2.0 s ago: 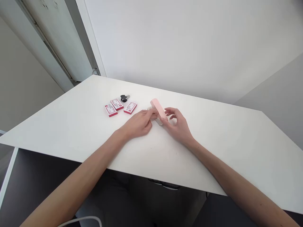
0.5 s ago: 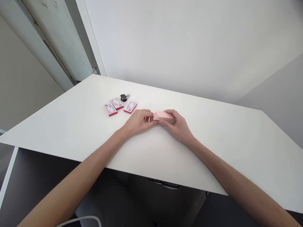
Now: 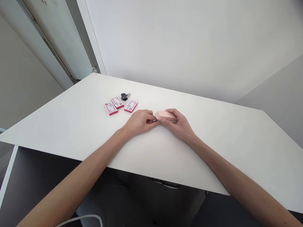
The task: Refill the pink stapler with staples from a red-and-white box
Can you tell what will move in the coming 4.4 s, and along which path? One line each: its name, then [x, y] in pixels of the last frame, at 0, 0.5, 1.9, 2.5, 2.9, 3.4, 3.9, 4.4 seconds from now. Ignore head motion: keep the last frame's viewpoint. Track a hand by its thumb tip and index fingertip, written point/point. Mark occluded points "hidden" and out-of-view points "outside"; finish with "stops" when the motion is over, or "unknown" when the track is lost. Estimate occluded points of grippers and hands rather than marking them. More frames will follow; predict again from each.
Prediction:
red-and-white staple box: [131, 106] [131, 106] [131, 106] [131, 106] [131, 106] [136, 104] [138, 100] [137, 101]
left hand: [164, 123]/[155, 128] [162, 124]/[160, 126] [159, 122]/[157, 118] [160, 119]/[158, 112] [135, 108]/[137, 100] [134, 109]/[140, 99] [141, 101]/[140, 95] [138, 96]/[134, 98]
right hand: [162, 120]/[164, 115] [163, 119]/[164, 114] [188, 106]/[190, 106] [188, 109]/[189, 107] [181, 111]/[181, 110] [178, 114]/[177, 112] [175, 115]/[174, 114] [174, 115]/[173, 114]

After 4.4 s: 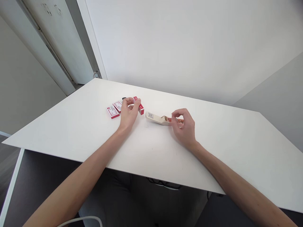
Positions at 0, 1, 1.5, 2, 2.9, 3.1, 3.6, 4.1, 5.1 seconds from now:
red-and-white staple box: [139, 105] [150, 110] [155, 113] [157, 114] [158, 116] [159, 118] [161, 118] [159, 117] [136, 108]
left hand: [139, 100]/[135, 102] [154, 106]/[149, 106] [156, 111]/[152, 108] [158, 113]/[153, 111] [160, 113]/[156, 112] [161, 112]/[160, 117] [161, 115]/[163, 119] [161, 113]/[162, 117] [135, 107]/[133, 104]
right hand: [174, 118]/[173, 117] [172, 119]/[170, 120] [167, 124]/[169, 117] [164, 126]/[169, 114] [167, 120]/[168, 119] [168, 120]/[168, 117] [172, 117]/[167, 110] [173, 119]/[165, 109] [161, 128]/[157, 128]

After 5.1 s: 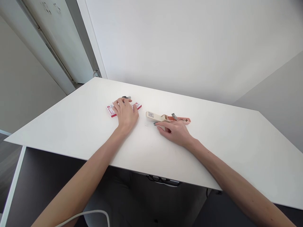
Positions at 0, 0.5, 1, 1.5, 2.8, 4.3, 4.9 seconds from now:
strip of metal staples: [156, 124] [156, 124] [156, 124] [158, 126] [157, 129] [168, 112] hidden
left hand: [134, 106]/[132, 103] [138, 106]/[136, 103] [139, 106]/[139, 104] [142, 105]/[143, 106] [149, 110]/[149, 112] [142, 109]/[145, 111] [143, 110]/[146, 111]
right hand: [161, 126]/[157, 127] [160, 127]/[158, 127] [159, 128]/[155, 125] [158, 127]/[157, 127] [156, 130]/[155, 130] [173, 112]/[169, 112] [172, 113]/[169, 109]

